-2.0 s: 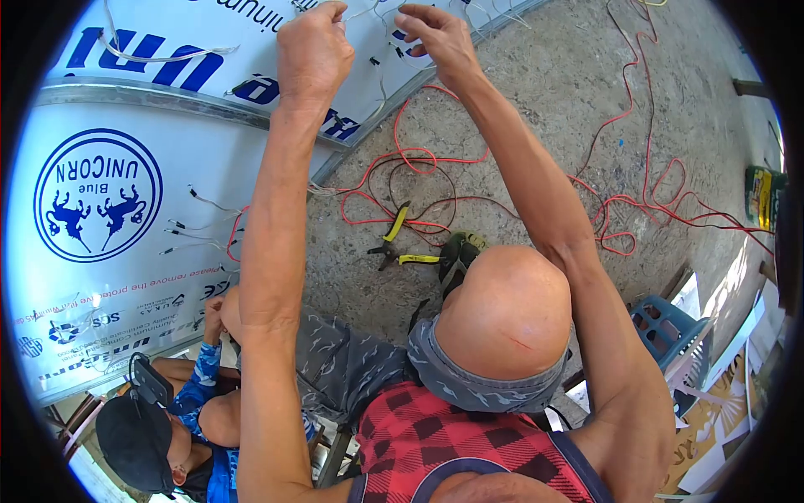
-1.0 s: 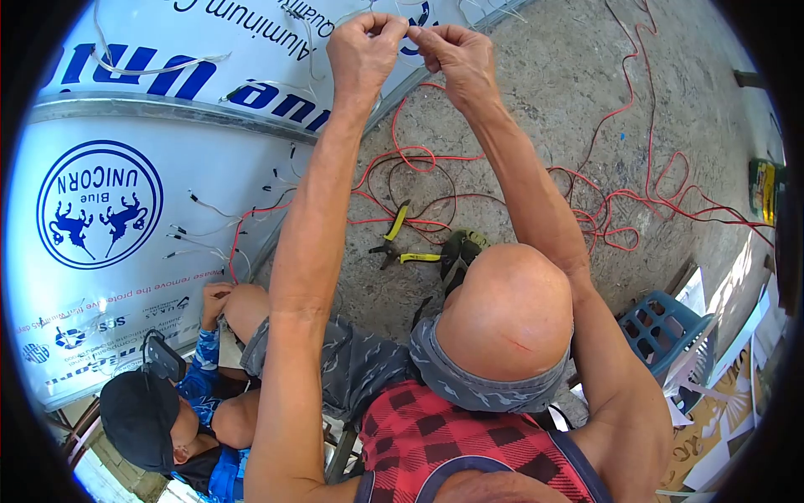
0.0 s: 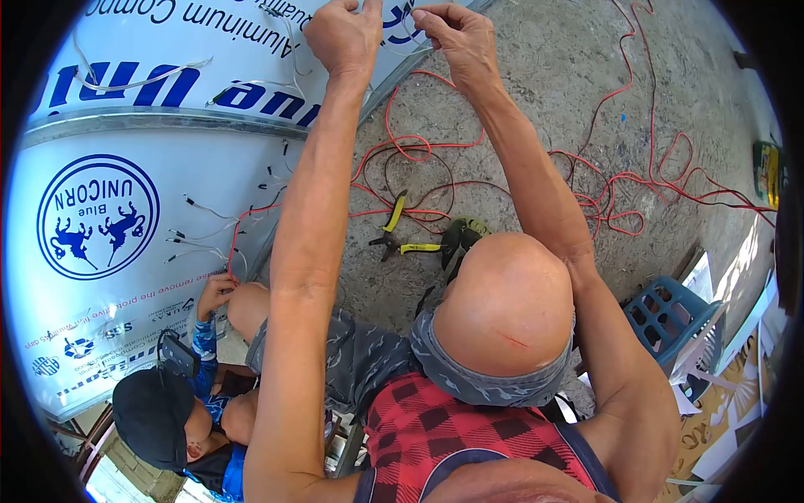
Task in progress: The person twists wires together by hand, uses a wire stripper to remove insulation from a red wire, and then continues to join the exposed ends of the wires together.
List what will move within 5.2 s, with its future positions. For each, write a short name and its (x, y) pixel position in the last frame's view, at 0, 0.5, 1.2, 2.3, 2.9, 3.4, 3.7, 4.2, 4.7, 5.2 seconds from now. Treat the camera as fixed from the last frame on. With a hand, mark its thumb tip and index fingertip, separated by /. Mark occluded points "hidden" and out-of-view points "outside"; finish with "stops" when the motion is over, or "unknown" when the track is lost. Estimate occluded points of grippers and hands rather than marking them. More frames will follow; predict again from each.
thin white wire bunch: (397, 10) (403, 9) (417, 3) outside outside outside outside outside outside outside
left hand: outside/(367, 12) outside/(373, 2) outside outside/(400, 5) outside outside outside outside outside outside
right hand: (416, 16)/(414, 15) (420, 14)/(418, 12) outside outside outside outside outside outside outside outside

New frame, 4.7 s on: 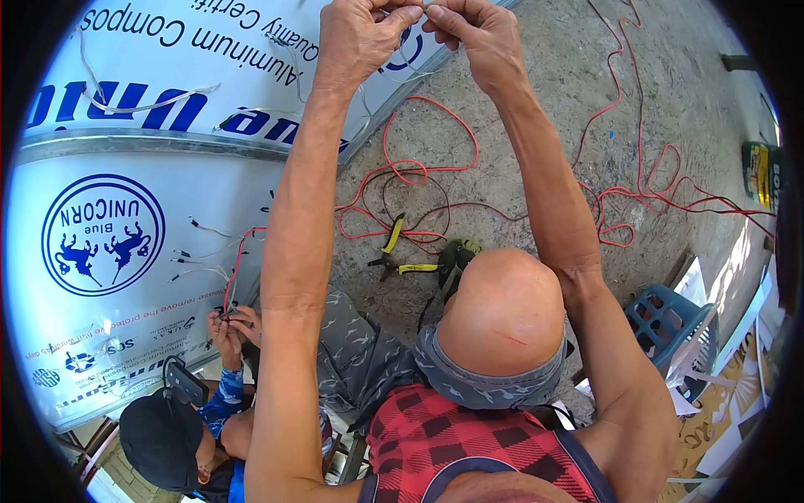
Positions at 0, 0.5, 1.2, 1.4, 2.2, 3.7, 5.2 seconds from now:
thin white wire bunch: (423, 5) (433, 7) (435, 6) (436, 6) (439, 6) (423, 16) (424, 24)
left hand: (415, 6)/(416, 7) (423, 5)/(425, 4) (428, 3)/(429, 6) outside outside/(433, 2) (417, 15)/(411, 21) (425, 26)/(420, 29)
right hand: (431, 6)/(427, 17) (445, 3)/(436, 11) (443, 4)/(437, 14) (445, 3)/(437, 8) outside/(442, 6) (428, 35)/(439, 14) (429, 46)/(444, 33)

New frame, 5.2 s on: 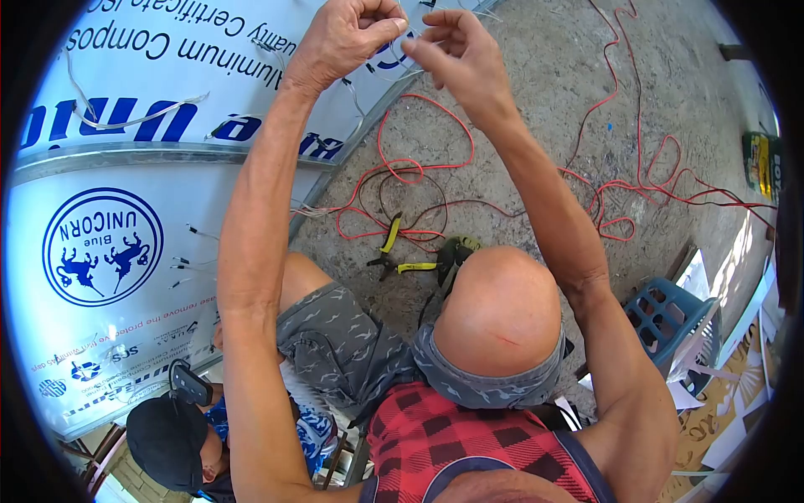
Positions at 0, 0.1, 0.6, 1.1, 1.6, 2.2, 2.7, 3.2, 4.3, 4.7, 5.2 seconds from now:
thin white wire bunch: (406, 24) (408, 23) (411, 22) (417, 25) (415, 24) (413, 27) (418, 17) (397, 1) (390, 17) (383, 13) (378, 9)
left hand: (406, 26)/(403, 29) (406, 24)/(403, 27) (405, 20)/(399, 27) (411, 26)/(409, 27) (413, 18)/(407, 20) (408, 23)/(402, 26) (307, 15)/(304, 2) (363, 23)/outside (386, 17)/(395, 5) (392, 16)/(390, 12) (374, 12)/(386, 9)
right hand: (411, 47)/(427, 32) (410, 49)/(430, 27) (411, 45)/(416, 43) (417, 37)/(425, 38) (418, 33)/(430, 22) (415, 43)/(430, 34) (427, 18)/(427, 26) (427, 18)/(426, 28) (400, 50)/(411, 51) (410, 30)/outside (429, 13)/(425, 6)

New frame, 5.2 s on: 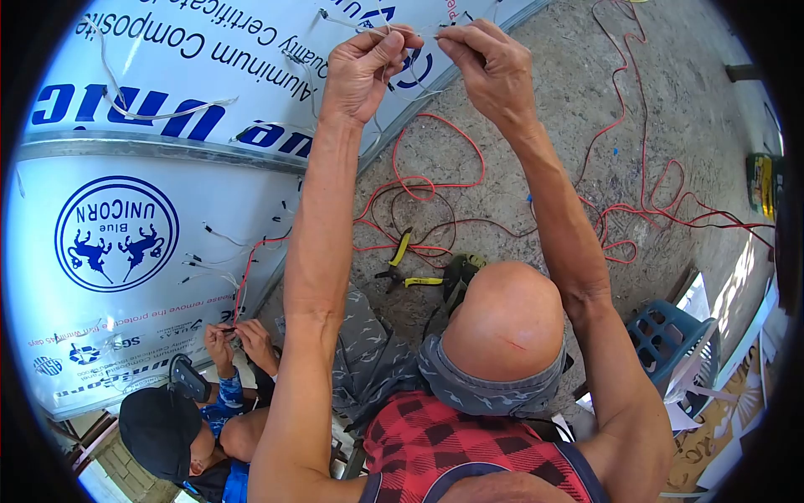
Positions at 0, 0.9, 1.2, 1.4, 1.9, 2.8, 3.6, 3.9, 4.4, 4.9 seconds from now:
thin white wire bunch: (401, 34) (400, 34) (404, 36) (411, 35) (424, 32) (430, 27) (425, 26) stops
left hand: (397, 37)/(407, 33) (398, 35)/(406, 36) (404, 44)/(412, 41) (410, 43)/(418, 42) (422, 42)/(424, 36) (426, 41)/(424, 41) (419, 26)/(414, 27) (415, 27)/(412, 32) (413, 31)/(406, 33) (410, 34)/(409, 36)
right hand: (447, 41)/(444, 34) (435, 58)/(439, 40) (453, 31)/(454, 27) (450, 23)/(448, 23) (445, 41)/(439, 34) (449, 30)/(445, 29) (436, 24)/(432, 28) (433, 32)/(424, 32) (435, 27)/(434, 30) (428, 28)/(429, 39)

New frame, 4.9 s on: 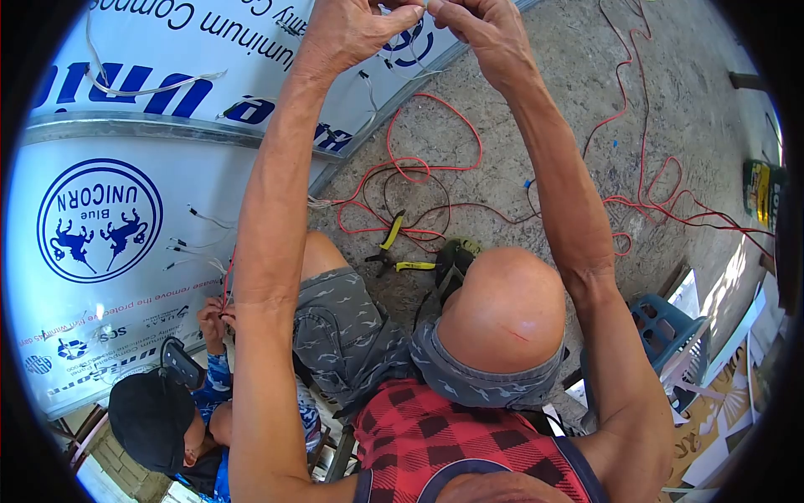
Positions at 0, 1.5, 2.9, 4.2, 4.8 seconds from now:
thin white wire bunch: (426, 6) (417, 15) stops
left hand: (414, 7)/(412, 10) (407, 15)/(404, 17) (407, 22)/(405, 20) stops
right hand: (433, 3)/(432, 14) (430, 13)/(439, 14) (426, 35)/(433, 14) (419, 47)/(431, 21) (423, 35)/(434, 28)

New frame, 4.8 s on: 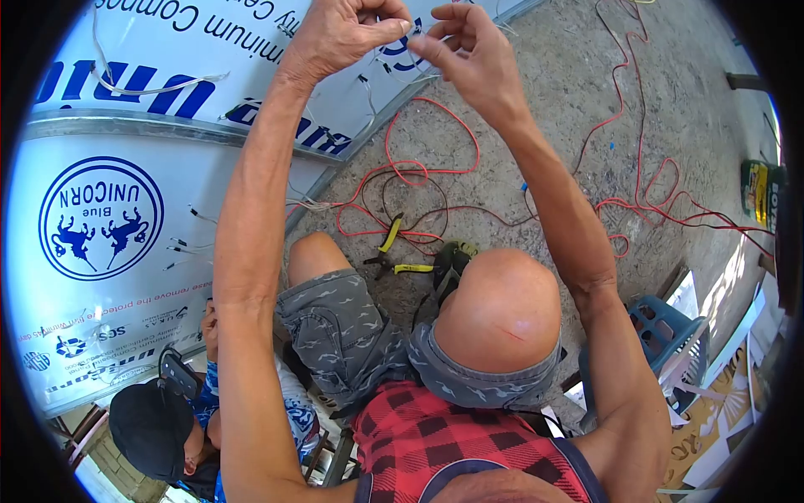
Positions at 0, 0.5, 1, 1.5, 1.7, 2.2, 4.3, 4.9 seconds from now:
thin white wire bunch: (411, 24) (419, 20) (414, 24) (412, 27) (410, 26) (413, 30) (407, 82) (410, 54)
long red wire: (423, 171) (423, 171) (423, 171) (423, 171) (423, 171) (423, 171) (423, 171) (373, 171)
left hand: (408, 26)/(405, 27) (411, 24)/(411, 26) (407, 24)/(408, 27) (399, 25)/(401, 28) (399, 25)/(400, 28) (407, 29)/(404, 31) (389, 35)/(383, 20) (353, 198)/(349, 191)
right hand: (418, 39)/(429, 32) (442, 19)/(420, 35) (417, 39)/(428, 29) (420, 42)/(433, 28) (414, 46)/(422, 31) (427, 36)/(431, 31) (421, 75)/(413, 74) (384, 172)/(377, 166)

